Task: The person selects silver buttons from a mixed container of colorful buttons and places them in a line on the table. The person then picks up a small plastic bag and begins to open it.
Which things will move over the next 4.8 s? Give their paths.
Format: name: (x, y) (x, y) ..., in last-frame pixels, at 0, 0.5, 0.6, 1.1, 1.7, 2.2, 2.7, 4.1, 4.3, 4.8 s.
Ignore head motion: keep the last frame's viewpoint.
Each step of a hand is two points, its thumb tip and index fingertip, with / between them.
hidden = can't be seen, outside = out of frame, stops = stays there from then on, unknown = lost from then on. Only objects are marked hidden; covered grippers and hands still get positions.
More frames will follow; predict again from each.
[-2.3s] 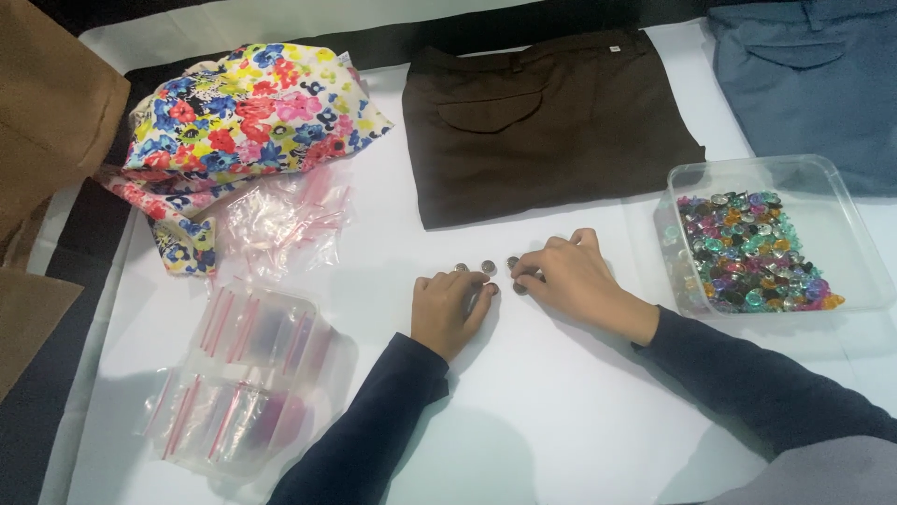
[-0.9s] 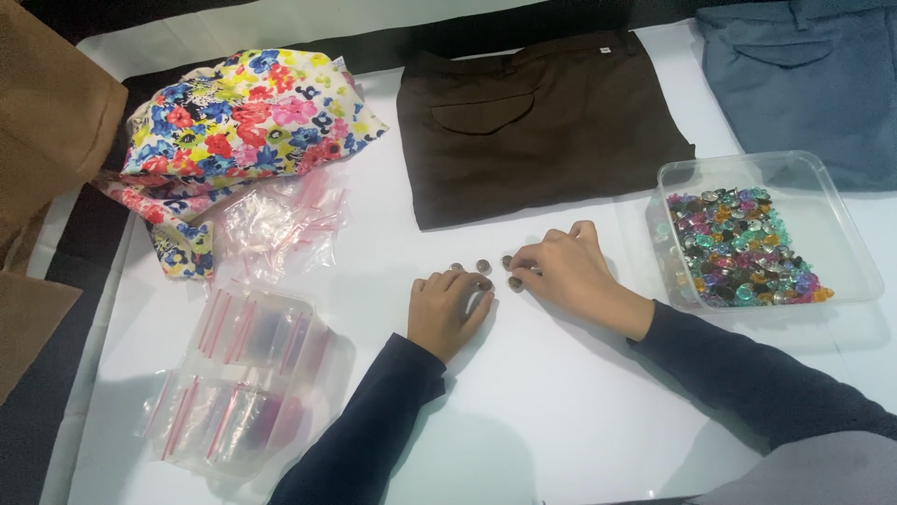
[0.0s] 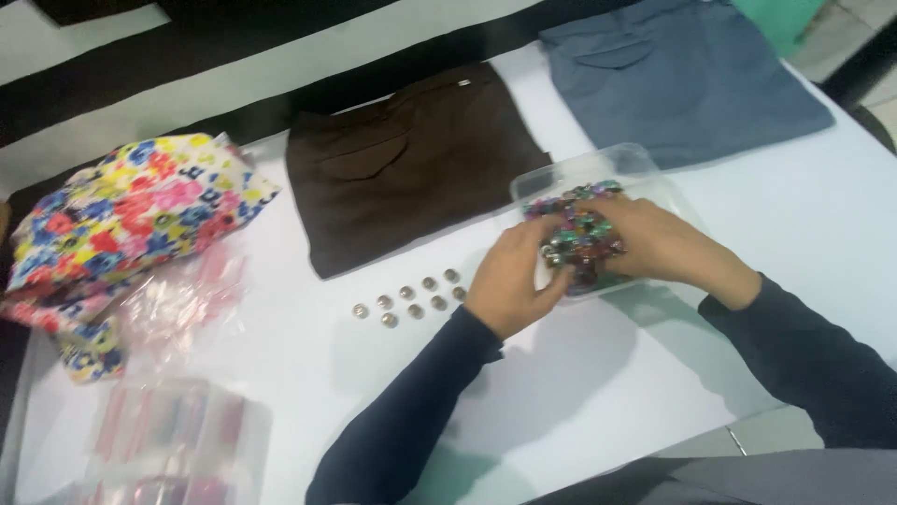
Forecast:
silver button: hidden hidden hidden hidden (608, 208) (581, 188) (447, 285) hidden hidden hidden
left hand: (566, 270)/(559, 218) (586, 278)/(571, 224) (581, 267)/(567, 226) (581, 244)/(574, 220) (601, 211)/(596, 202) (590, 211)/(588, 204) (453, 291)/(454, 283) (378, 333)/(372, 327) stops
right hand: (592, 265)/(581, 211) (609, 268)/(586, 223) (606, 260)/(583, 223) (612, 229)/(593, 207) (604, 218)/(586, 200) (599, 206)/(585, 189) (463, 287)/(453, 281) (398, 323)/(393, 318) stops

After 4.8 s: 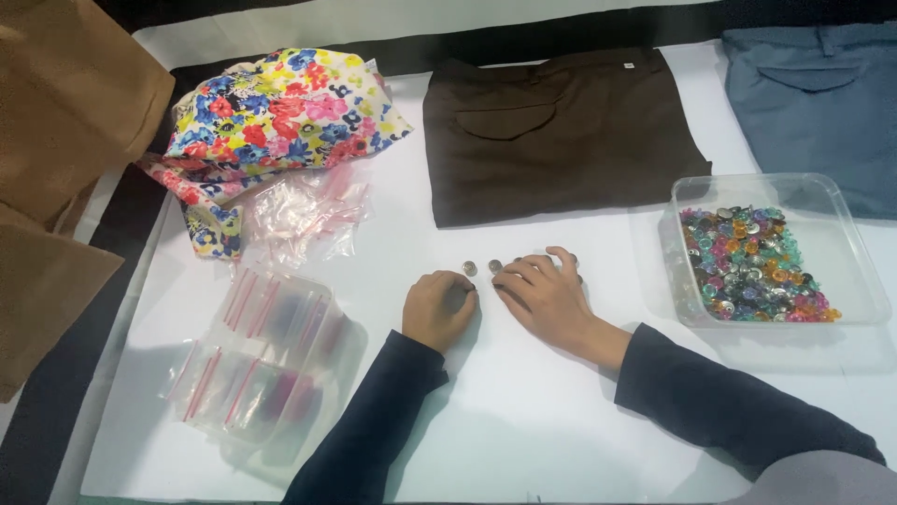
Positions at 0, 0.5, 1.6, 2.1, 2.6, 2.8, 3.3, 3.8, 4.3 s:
small clear zip bag with red seal: hidden hidden hidden (345, 242) (345, 242) (345, 246) (420, 301) (503, 275) (495, 283)
left hand: (471, 293)/(469, 290) (472, 292)/(468, 284) (443, 309)/(435, 291) (375, 293)/(365, 263) (379, 269)/(369, 247) (376, 264)/(375, 262) (416, 300)/(427, 294) (471, 266)/(475, 260) (463, 277)/(456, 279)
right hand: (498, 291)/(496, 282) (499, 291)/(497, 281) (483, 301)/(479, 291) (381, 278)/(362, 253) (363, 257)/(359, 245) (369, 261)/(374, 252) (431, 304)/(425, 278) (525, 273)/(517, 273) (522, 284)/(517, 278)

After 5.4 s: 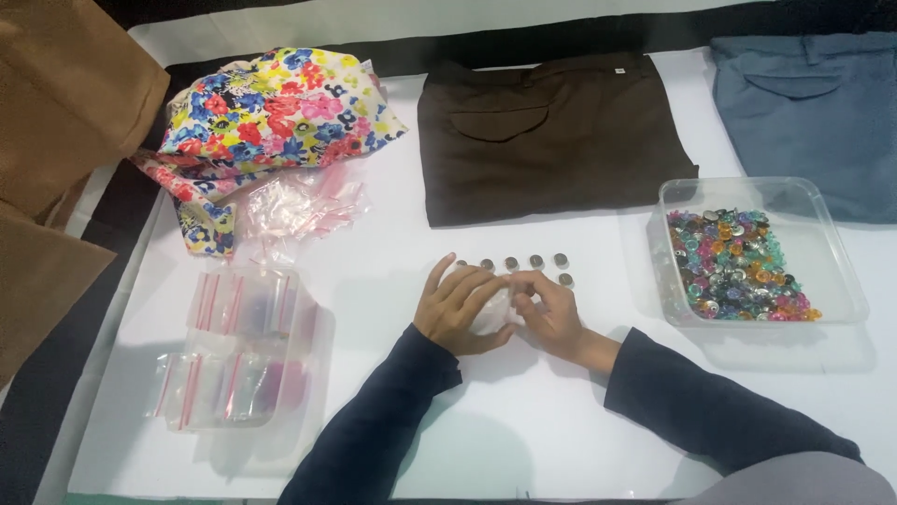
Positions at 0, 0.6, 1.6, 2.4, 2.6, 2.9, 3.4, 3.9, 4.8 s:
small clear zip bag with red seal: (492, 307) (488, 297) (488, 289) (486, 289) (485, 291) (484, 287) (482, 289) (421, 260) (439, 270)
left hand: (514, 319)/(510, 278) (515, 311)/(498, 263) (510, 302)/(491, 262) (509, 303)/(492, 260) (505, 294)/(496, 261) (502, 292)/(491, 256) (498, 292)/(492, 259) (452, 263)/(422, 220) (473, 278)/(439, 237)
right hand: (516, 291)/(506, 290) (511, 289)/(500, 285) (512, 289)/(512, 275) (497, 298)/(500, 296) (496, 301)/(494, 297) (498, 296)/(495, 295) (490, 310)/(483, 283) (482, 301)/(474, 277) (448, 268)/(446, 249)

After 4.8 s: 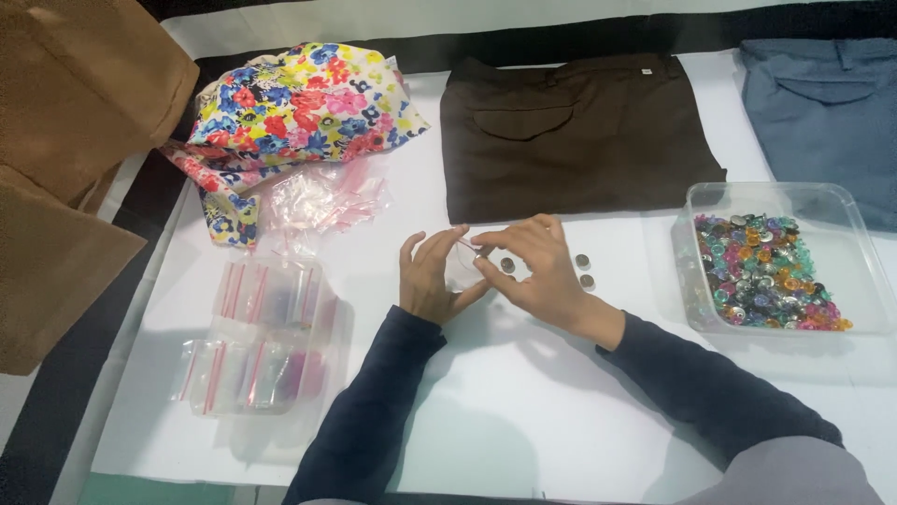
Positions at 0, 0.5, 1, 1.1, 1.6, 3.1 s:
silver button: hidden hidden (489, 230) (486, 233) (455, 282) hidden
silver button: (484, 250) (425, 273) (439, 274) (442, 274) (453, 278) hidden
small clear zip bag with red seal: (461, 264) (424, 255) (449, 257) (458, 260) stops
left hand: (493, 273)/(461, 231) (449, 252)/(405, 211) (477, 260)/(437, 220) (489, 269)/(451, 226) (487, 271)/(444, 229) (484, 264)/(456, 221)
right hand: (472, 261)/(471, 243) (484, 277)/(476, 267) (485, 236)/(482, 223) (485, 239)/(482, 225) (492, 238)/(489, 225) (505, 283)/(503, 280)

